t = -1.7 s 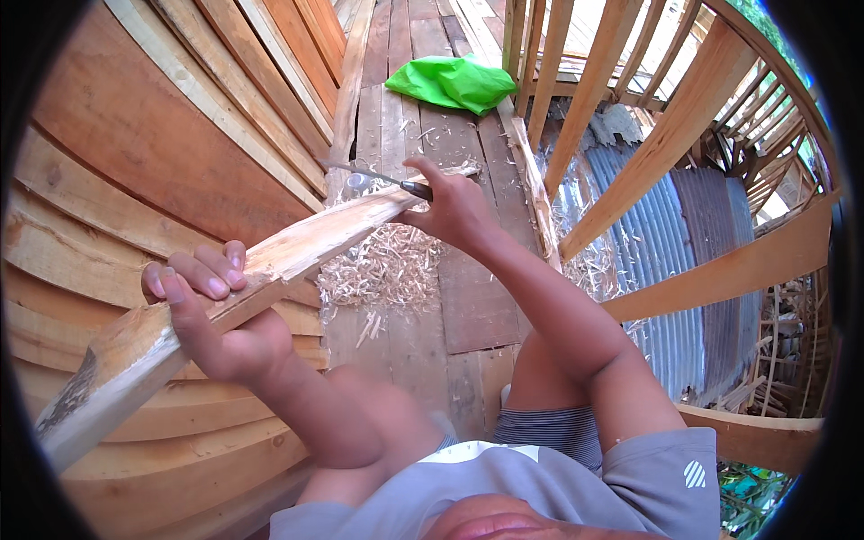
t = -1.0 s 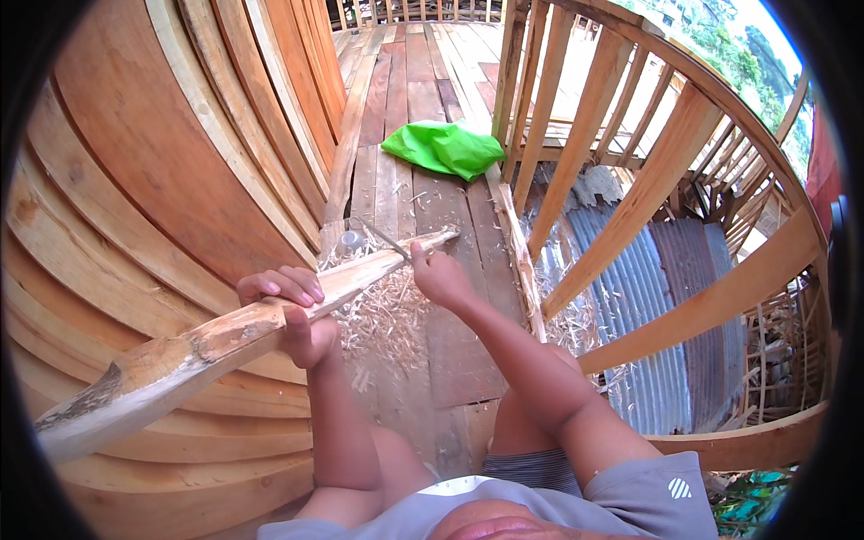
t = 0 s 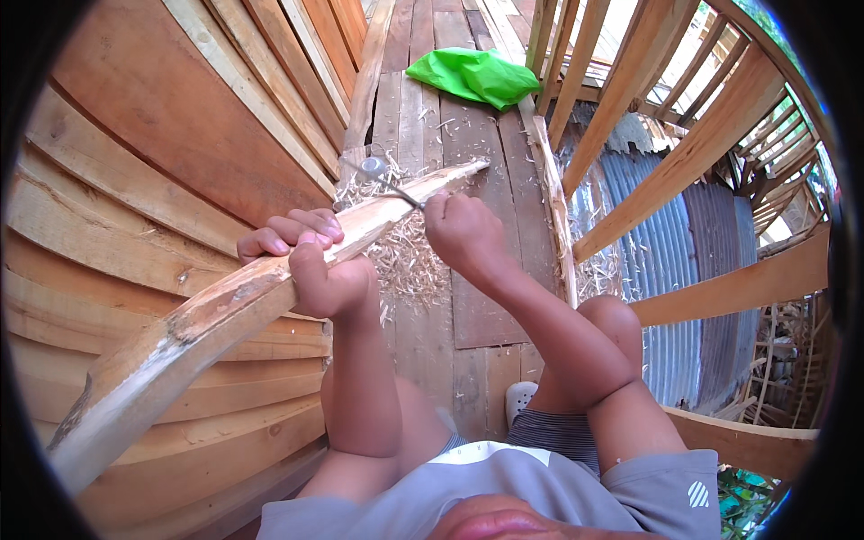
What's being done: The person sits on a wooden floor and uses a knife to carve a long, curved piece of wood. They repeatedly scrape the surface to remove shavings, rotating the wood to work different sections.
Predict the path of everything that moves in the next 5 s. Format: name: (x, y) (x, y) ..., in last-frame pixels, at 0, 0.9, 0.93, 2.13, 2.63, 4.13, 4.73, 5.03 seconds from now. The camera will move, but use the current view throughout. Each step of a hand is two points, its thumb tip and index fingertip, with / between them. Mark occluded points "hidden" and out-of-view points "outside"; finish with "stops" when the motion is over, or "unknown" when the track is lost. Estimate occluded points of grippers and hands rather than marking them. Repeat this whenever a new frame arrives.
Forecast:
long curved piece of wood: (308, 254) (340, 223) (338, 222) (316, 235) (302, 246) (285, 223) (309, 253) (312, 252)
carving knife: (413, 202) (417, 196) (414, 194) (416, 189) (374, 208) (410, 186) (398, 197) (395, 200)
left hand: (308, 233)/(276, 235) (295, 234)/(266, 235) (290, 230)/(261, 231) (279, 231)/(248, 239) (267, 244)/(238, 253) (242, 224)/(232, 202) (218, 277)/(242, 265) (223, 282)/(237, 263)
right hand: (454, 188)/(457, 219) (433, 188)/(440, 223) (432, 186)/(439, 220) (428, 185)/(430, 218) (411, 199)/(414, 225) (414, 202)/(414, 182) (433, 186)/(434, 220) (424, 185)/(426, 221)

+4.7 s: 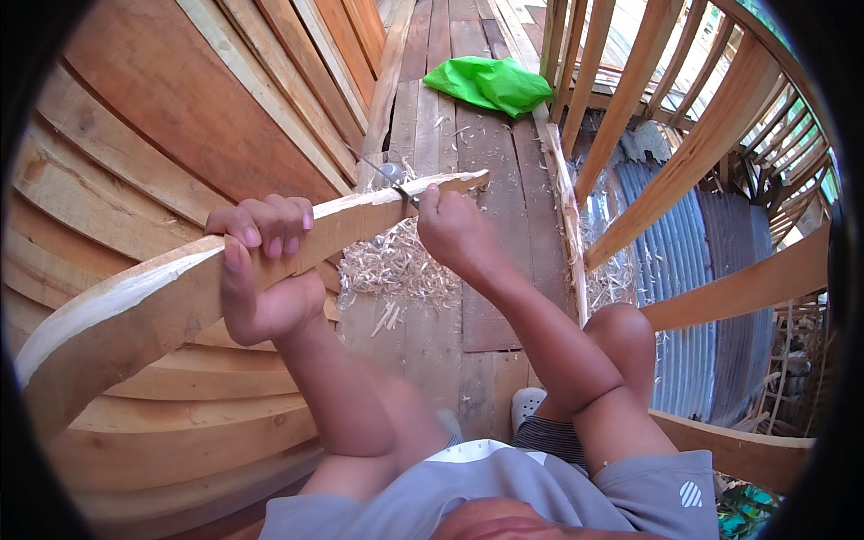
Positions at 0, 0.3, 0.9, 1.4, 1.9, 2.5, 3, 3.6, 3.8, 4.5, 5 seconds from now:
long curved piece of wood: (311, 234) (313, 234) (345, 236) (349, 232) (344, 252) (349, 263) (340, 276) (326, 263) (336, 261) (333, 274) (332, 263)
carving knife: (406, 197) (402, 199) (444, 193) (420, 204) (430, 206) (422, 213) (423, 218) (415, 220) (436, 210) (448, 209) (436, 215)
left hand: (229, 248)/(251, 242) (233, 254)/(247, 241) (263, 283)/(268, 260) (273, 313)/(272, 285) (276, 352)/(273, 324) (289, 366)/(284, 329) (298, 372)/(289, 335) (277, 357)/(269, 323) (285, 362)/(278, 324) (301, 376)/(292, 341) (289, 369)/(282, 334)
right hand: (439, 186)/(442, 220) (430, 185)/(433, 220) (458, 190)/(459, 219) (452, 190)/(454, 222) (449, 199)/(458, 228) (443, 201)/(453, 231) (459, 205)/(466, 233) (435, 210)/(447, 238) (451, 199)/(457, 227) (467, 204)/(474, 229) (455, 206)/(466, 234)

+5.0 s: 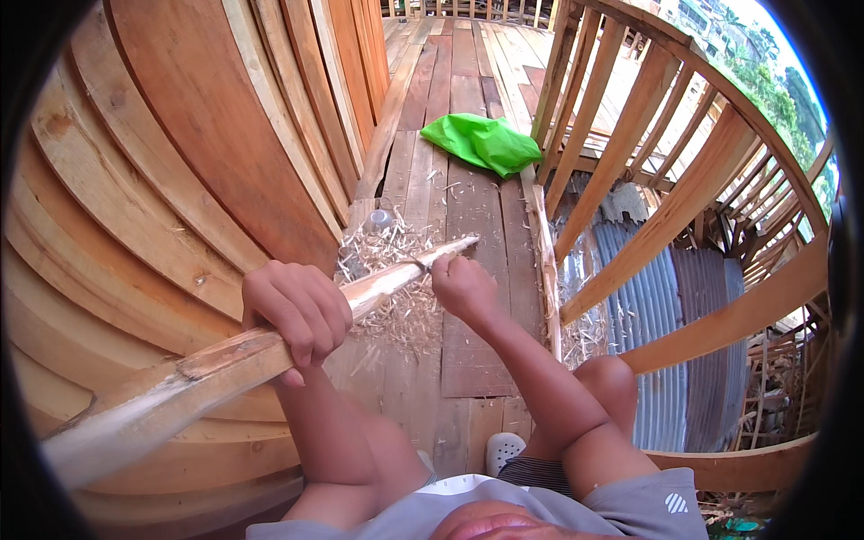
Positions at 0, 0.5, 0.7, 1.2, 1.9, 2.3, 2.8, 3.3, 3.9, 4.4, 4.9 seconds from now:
long curved piece of wood: (348, 300) (324, 310) (346, 303) (346, 306) (340, 296) (320, 301) (346, 300) (333, 302) (331, 302) (336, 295) (326, 273)
carving knife: (423, 267) (392, 277) (419, 264) (415, 265) (421, 260) (395, 268) (425, 263) (370, 288) (390, 277) (440, 253) (393, 261)
left hand: (301, 394)/(295, 361) (282, 394)/(277, 365) (290, 389)/(285, 359) (294, 390)/(284, 358) (283, 382)/(277, 351) (273, 380)/(266, 349) (285, 384)/(278, 351) (279, 383)/(269, 353) (277, 382)/(269, 353) (279, 379)/(271, 352) (253, 337)/(254, 308)
right hand: (442, 260)/(448, 286) (424, 263)/(433, 293) (435, 255)/(439, 284) (432, 262)/(438, 290) (434, 254)/(436, 284) (418, 262)/(425, 291) (425, 257)/(428, 290) (407, 271)/(418, 307) (414, 268)/(422, 298) (456, 260)/(456, 287) (429, 254)/(427, 282)

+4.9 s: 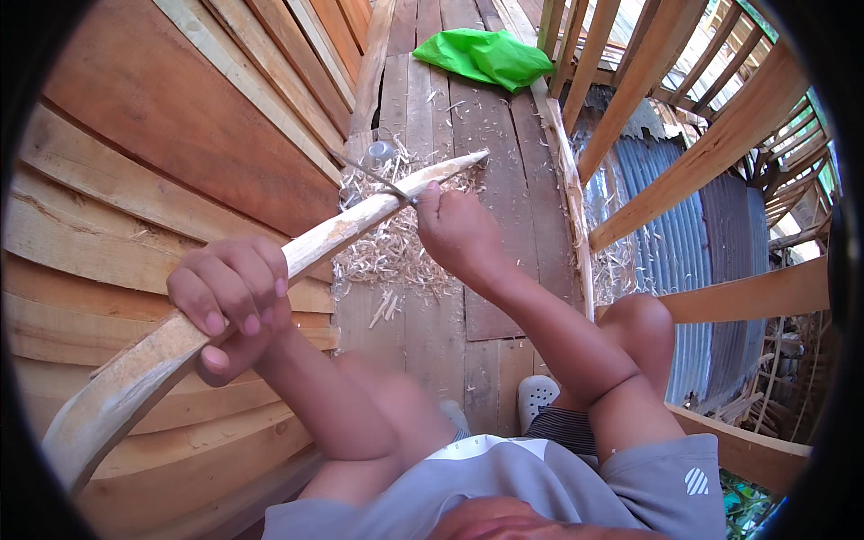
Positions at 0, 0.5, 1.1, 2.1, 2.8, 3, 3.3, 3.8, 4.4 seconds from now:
long curved piece of wood: (300, 254) (309, 221) (280, 254) (318, 238) (349, 227) (329, 236) (316, 246) (329, 244) (333, 239)
carving knife: (406, 198) (432, 172) (414, 174) (441, 179) (458, 182) (382, 202) (377, 211) (439, 188) (446, 182)
left hand: (218, 369)/(216, 324) (182, 292)/(185, 260) (191, 286)/(195, 264) (227, 252)/(249, 244) (259, 292)/(265, 262) (258, 313)/(264, 281) (236, 313)/(245, 283) (250, 307)/(253, 284) (264, 319)/(262, 292)
right hand: (449, 186)/(449, 219) (449, 172)/(444, 209) (451, 173)/(453, 194) (456, 178)/(457, 212) (463, 179)/(462, 207) (428, 183)/(430, 214) (413, 192)/(418, 230) (451, 184)/(448, 220) (457, 179)/(457, 210)

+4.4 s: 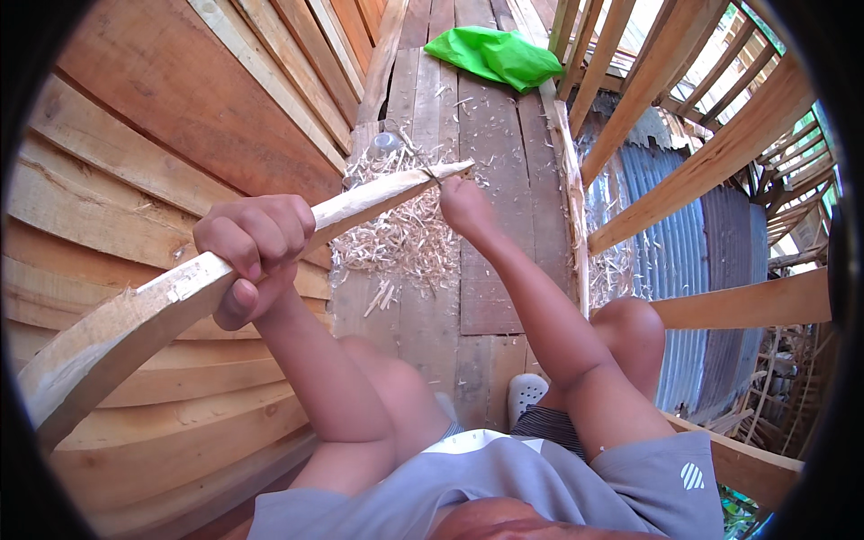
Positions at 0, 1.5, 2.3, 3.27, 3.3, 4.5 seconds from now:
long curved piece of wood: (320, 223) (331, 236) (284, 252) (274, 250) (275, 250) (269, 241)
carving knife: (435, 178) (471, 192) (435, 190) (427, 185) stops
left hand: (253, 295)/(252, 272) (204, 253)/(215, 231) (189, 305)/(194, 278) (195, 320)/(194, 287) (196, 321)/(194, 288) (198, 311)/(195, 281)
right hand: (445, 175)/(445, 206) (474, 194)/(479, 219) (443, 193)/(458, 220) (442, 192)/(453, 218) (440, 190)/(453, 217) (429, 187)/(439, 214)

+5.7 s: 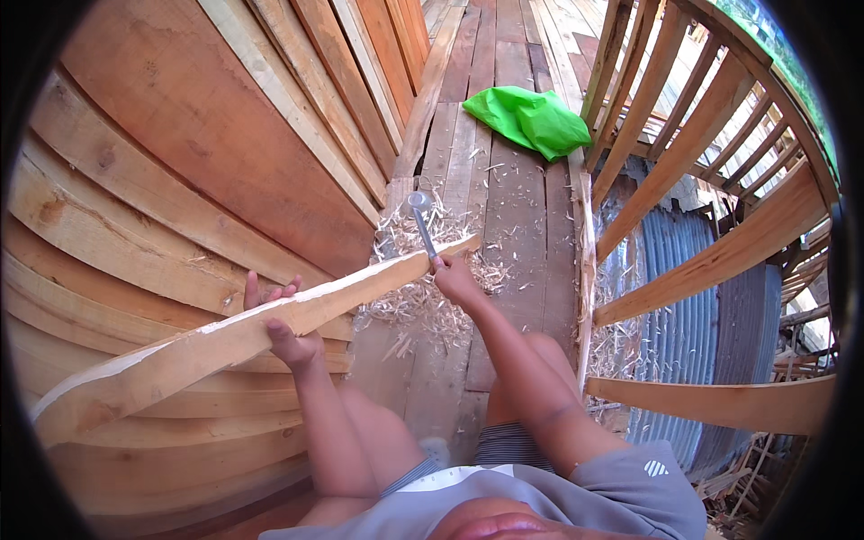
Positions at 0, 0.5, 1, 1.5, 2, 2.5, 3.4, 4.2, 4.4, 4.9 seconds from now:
long curved piece of wood: (300, 312) (354, 291) (415, 296) (393, 299) stops
carving knife: (432, 252) (443, 251) (471, 256) (465, 265) (467, 266) (478, 269) (476, 269) (461, 268) (464, 265) (456, 261)
left hand: (266, 322)/(248, 274) (300, 287)/(317, 290) (351, 295)/(356, 298) (346, 325)/(343, 318) stops
right hand: (436, 256)/(433, 270) (449, 253)/(452, 265) (479, 258)/(481, 274) (484, 267)/(484, 282) (478, 268)/(479, 288) (478, 270)/(477, 287) (480, 257)/(483, 280) (477, 271)/(480, 296) (478, 267)/(478, 291) (463, 263)/(477, 294)

